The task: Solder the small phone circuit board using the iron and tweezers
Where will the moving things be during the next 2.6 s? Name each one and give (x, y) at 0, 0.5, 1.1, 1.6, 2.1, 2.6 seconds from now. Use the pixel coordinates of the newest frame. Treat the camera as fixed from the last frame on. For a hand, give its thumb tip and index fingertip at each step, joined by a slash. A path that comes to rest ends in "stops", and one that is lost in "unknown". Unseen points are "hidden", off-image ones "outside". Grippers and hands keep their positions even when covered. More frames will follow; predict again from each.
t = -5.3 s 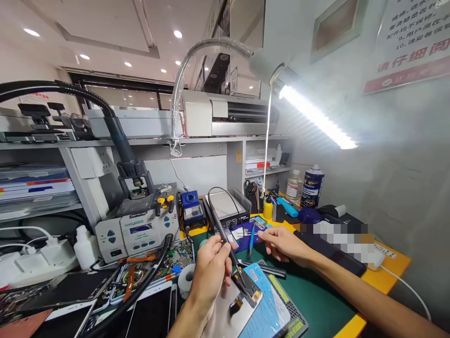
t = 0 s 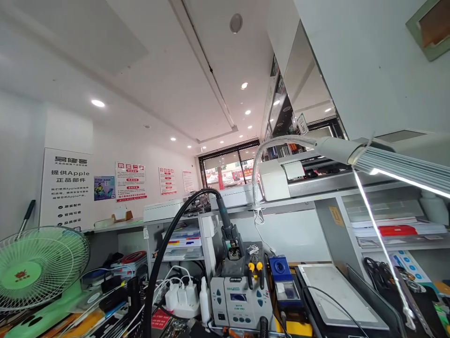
left hand: (200, 269)/(202, 260) (201, 267)/(202, 259) outside outside outside outside

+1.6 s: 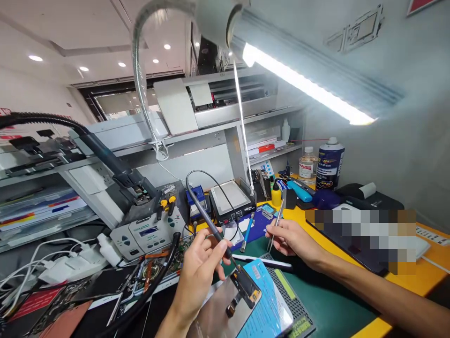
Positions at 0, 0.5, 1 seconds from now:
soldering iron with dark handle: (217, 233) (225, 244) (225, 243)
metal tweezers: (275, 228) (271, 241) (258, 246)
left hand: (229, 238)/(224, 230) (235, 249)/(234, 242) (236, 252)/(238, 244)
right hand: (264, 224)/(262, 232) (259, 246)/(272, 261) (247, 247)/(261, 260)

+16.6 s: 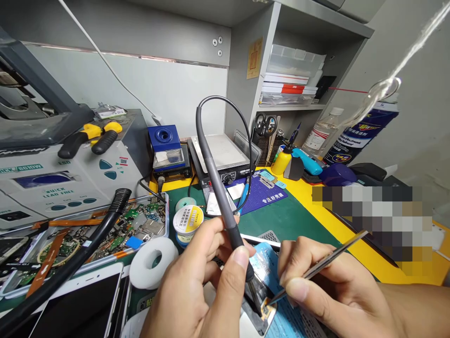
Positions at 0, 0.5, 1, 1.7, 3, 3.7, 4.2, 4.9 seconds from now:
right hand: (295, 284)/(301, 307) (295, 281)/(302, 303) (291, 277)/(300, 297) (291, 277)/(301, 300) (293, 281)/(302, 301) (290, 281)/(303, 303) (291, 276)/(303, 298) (291, 271)/(304, 295)

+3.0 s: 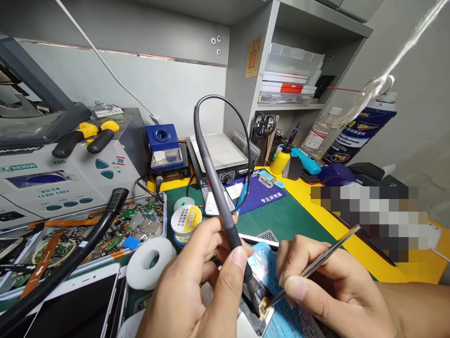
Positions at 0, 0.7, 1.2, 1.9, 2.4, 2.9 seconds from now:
left hand: (251, 239)/(237, 223) (252, 248)/(237, 224) (246, 250)/(231, 224) (249, 248)/(234, 223) (253, 239)/(242, 226) (250, 240)/(240, 223)
right hand: (291, 281)/(300, 301) (288, 281)/(300, 303) (289, 276)/(301, 298) (289, 271)/(301, 295) (288, 272)/(300, 298) (287, 267)/(301, 293)

